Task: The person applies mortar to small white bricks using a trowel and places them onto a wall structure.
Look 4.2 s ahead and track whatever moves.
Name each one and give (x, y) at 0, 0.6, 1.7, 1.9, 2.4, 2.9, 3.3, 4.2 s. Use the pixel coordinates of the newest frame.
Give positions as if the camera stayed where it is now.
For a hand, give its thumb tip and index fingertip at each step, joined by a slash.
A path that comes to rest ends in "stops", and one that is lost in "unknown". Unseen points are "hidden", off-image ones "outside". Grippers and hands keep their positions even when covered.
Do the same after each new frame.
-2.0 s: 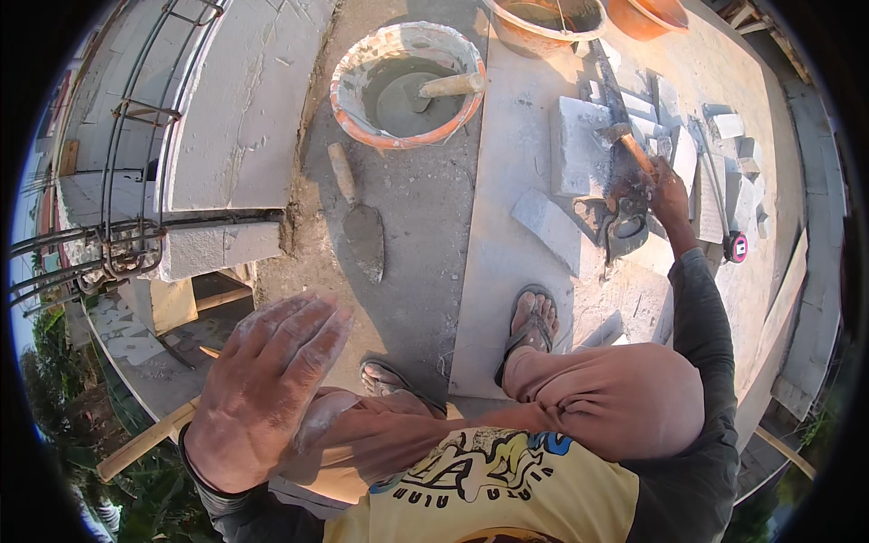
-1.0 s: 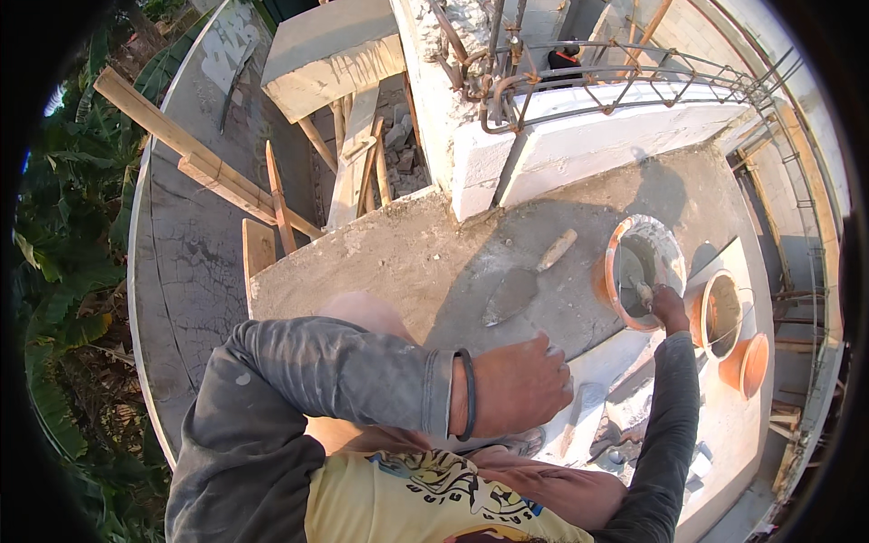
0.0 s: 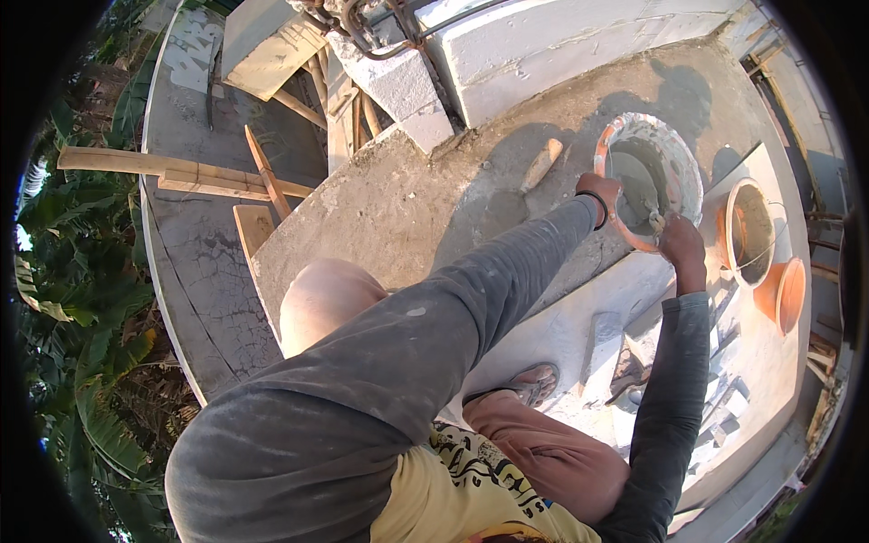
orange bucket of grey mortar: (648, 181) (603, 304) (279, 188) (254, 176) (204, 212) (170, 275) (157, 284) (159, 277)
mortar-coated trowel with wooden handle: (654, 217) (623, 363) (340, 239) (310, 173) (351, 166) (308, 114) (351, 101) (356, 98)
left hand: (619, 185)/(607, 194) (513, 342)/(514, 345) (255, 274)/(261, 271) (237, 253)/(242, 250) (188, 278)/(190, 270) (153, 340)/(160, 326) (142, 345)/(146, 347) (145, 355)/(150, 340)
right hand: (662, 228)/(667, 225) (608, 422)/(632, 395) (284, 315)/(324, 300) (239, 233)/(285, 231) (303, 170)/(331, 175) (265, 93)/(305, 104) (280, 104)/(314, 100) (258, 97)/(319, 98)

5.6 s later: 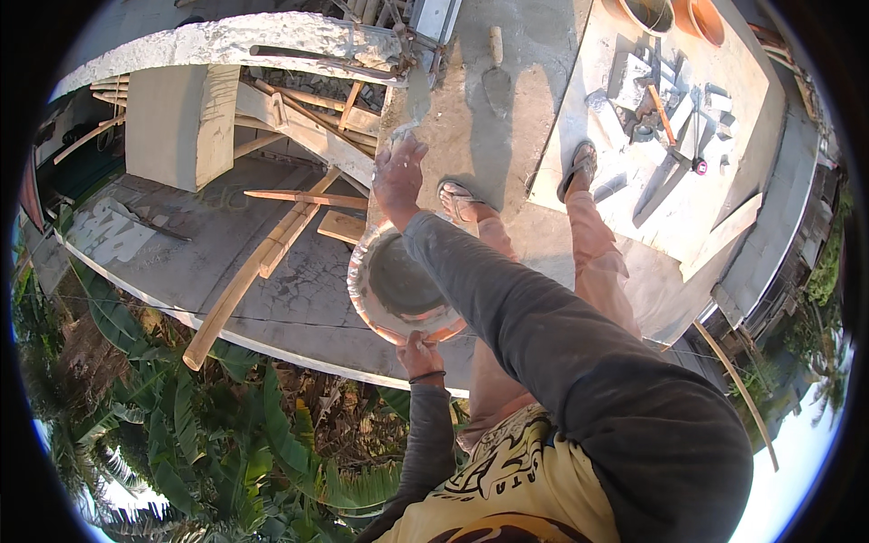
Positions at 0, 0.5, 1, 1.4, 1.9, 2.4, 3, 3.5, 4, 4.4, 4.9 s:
orange bucket of grey mortar: (403, 285) (407, 285) (412, 286) (422, 255) (483, 211) (453, 184) (422, 181) (387, 208) (385, 274) (391, 279) (397, 280)
mortar-coated trowel with wooden handle: (411, 119) (413, 113) (411, 118) (471, 216) (498, 203) (505, 199) (458, 186) (431, 133) (410, 104) (405, 113) (404, 141)
left hand: (421, 335)/(412, 325) (427, 333)/(417, 323) (434, 335)/(423, 324) (431, 304)/(421, 293) (476, 270)/(462, 256) (449, 237)/(443, 234) (420, 232)/(408, 224) (390, 259)/(377, 249) (392, 328)/(380, 317) (406, 335)/(395, 323) (415, 332)/(407, 323)
right hand: (384, 153)/(408, 135) (381, 147)/(408, 129) (377, 154)/(407, 131) (490, 264)/(487, 228) (504, 245)/(507, 236) (515, 230)/(516, 208) (468, 216)/(470, 203) (419, 162)/(430, 148) (380, 139)/(410, 119) (375, 147)/(405, 124) (383, 165)/(402, 152)

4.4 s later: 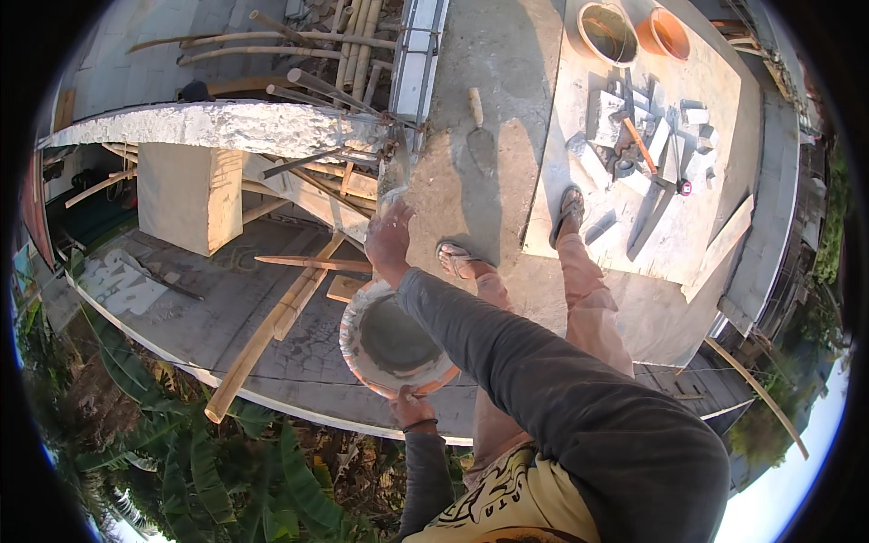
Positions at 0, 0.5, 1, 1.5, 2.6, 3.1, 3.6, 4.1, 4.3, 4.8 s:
orange bucket of grey mortar: (396, 339) (401, 339) (410, 347) (415, 350) (544, 197) (564, 111) (551, 109) stops
mortar-coated trowel with wooden handle: (395, 187) (396, 214) (406, 190) (414, 202) (556, 195) (574, 118) (563, 112) (571, 93) stops
left hand: (414, 389)/(403, 379) (422, 386)/(415, 378) (421, 394)/(411, 386) (428, 395)/(416, 385) (528, 244)/(515, 234) (553, 138)/(547, 132) (538, 128)/(540, 134) (569, 155)/(558, 158) (565, 186)/(552, 178) (584, 236)/(586, 216)
right hand: (371, 221)/(396, 198) (379, 238)/(395, 224) (396, 209)/(402, 214) (410, 222)/(415, 228) (566, 213)/(562, 209) (586, 132)/(580, 117) (575, 124)/(570, 118) (590, 104)/(577, 95) (588, 108)/(576, 97) (581, 110)/(575, 96)

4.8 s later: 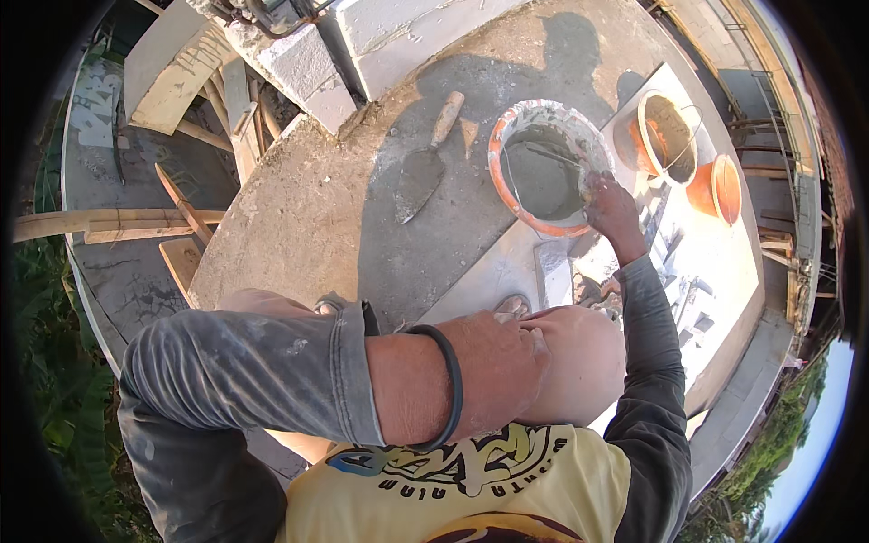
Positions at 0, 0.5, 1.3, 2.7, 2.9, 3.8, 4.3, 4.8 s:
orange bucket of grey mortar: (549, 167) (549, 167) (560, 170) (578, 181) (576, 179) (565, 174) (557, 177) (557, 172)
mortar-coated trowel with wooden handle: (589, 179) (596, 192) (621, 199) (599, 217) (582, 242) (583, 265) (634, 262) (616, 187)
left hand: (489, 385)/(518, 349) (455, 273)/(460, 258) (538, 178)/(548, 172) (576, 161)/(589, 157) (572, 154)/(585, 152) (573, 165)/(581, 157) (492, 219)/(496, 212) (422, 361)/(454, 306)
right hand: (594, 207)/(597, 185) (600, 214)/(605, 218) (614, 227)/(613, 220) (577, 246)/(597, 236) (563, 279)/(583, 268) (596, 297)/(579, 293) (637, 309)/(631, 286) (622, 211)/(634, 190)

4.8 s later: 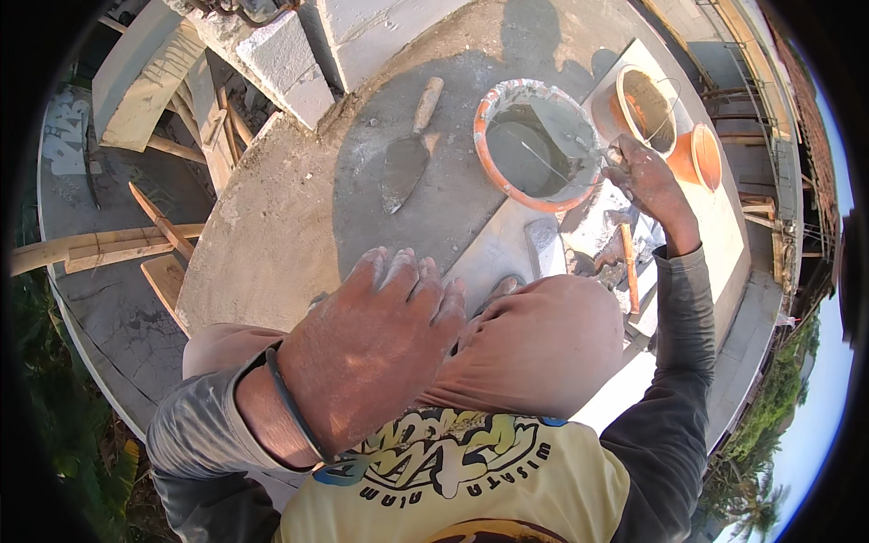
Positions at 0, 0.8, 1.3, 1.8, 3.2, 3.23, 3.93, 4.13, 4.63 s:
orange bucket of grey mortar: (536, 144) (542, 144) (573, 159) (560, 152) (539, 143) stops
mortar-coated trowel with wooden handle: (597, 152) (583, 141) (597, 175) (604, 158) (311, 126) (310, 126) (297, 158) (316, 124) (291, 138)
left hand: (431, 352)/(457, 291) (498, 133)/(480, 136) (548, 167)/(527, 149) (516, 147)/(492, 135) (376, 415)/(404, 372) (375, 416)/(402, 373) (373, 409)/(399, 362) stops
right hand: (607, 175)/(616, 154) (603, 154)/(613, 151) (613, 187)/(614, 182) (619, 173)/(617, 179) (299, 164)/(319, 146) (297, 163)/(320, 143) (286, 191)/(316, 167) (313, 153)/(327, 137) (288, 172)/(307, 148)

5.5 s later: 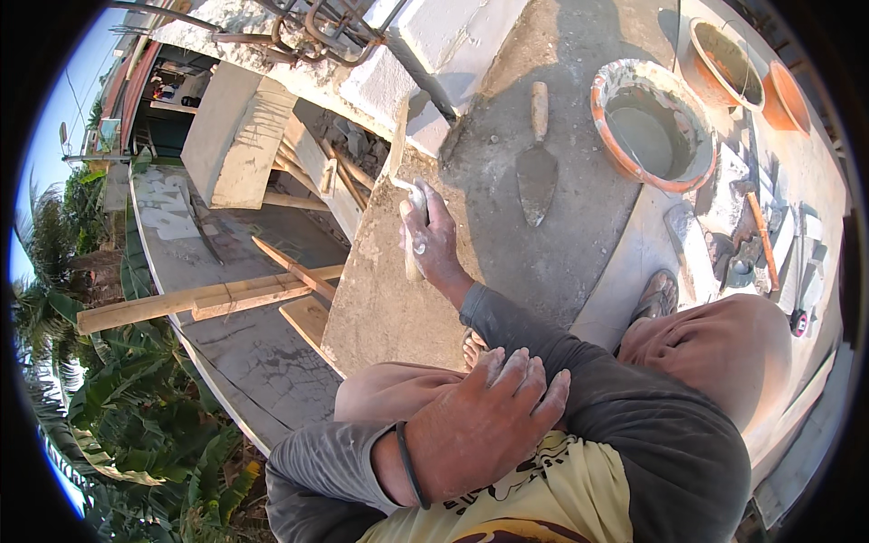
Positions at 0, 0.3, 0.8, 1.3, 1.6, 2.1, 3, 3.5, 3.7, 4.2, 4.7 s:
mortar-coated trowel with wooden handle: (402, 174) (416, 164) (476, 151) (473, 115) (457, 108) (469, 89) (455, 151) (450, 136) (426, 163) (676, 76) (643, 126)
left hand: (533, 426)/(561, 374) (546, 419)/(571, 365) (581, 368)/(594, 304) (605, 303)/(605, 244) (613, 283)/(612, 233) (608, 294)/(609, 238) (644, 397)/(642, 354) (667, 428)/(680, 381) (654, 432)/(670, 386) (576, 447)/(598, 396) (565, 360)/(567, 294)
right hand: (408, 204)/(418, 181) (416, 193)/(427, 175) (504, 160)/(497, 161) (500, 117)/(493, 104) (486, 111)/(480, 97) (498, 85)/(491, 81) (484, 194)/(486, 167) (466, 184)/(478, 158) (437, 204)/(458, 178) (694, 122)/(700, 110) (668, 135)/(668, 135)

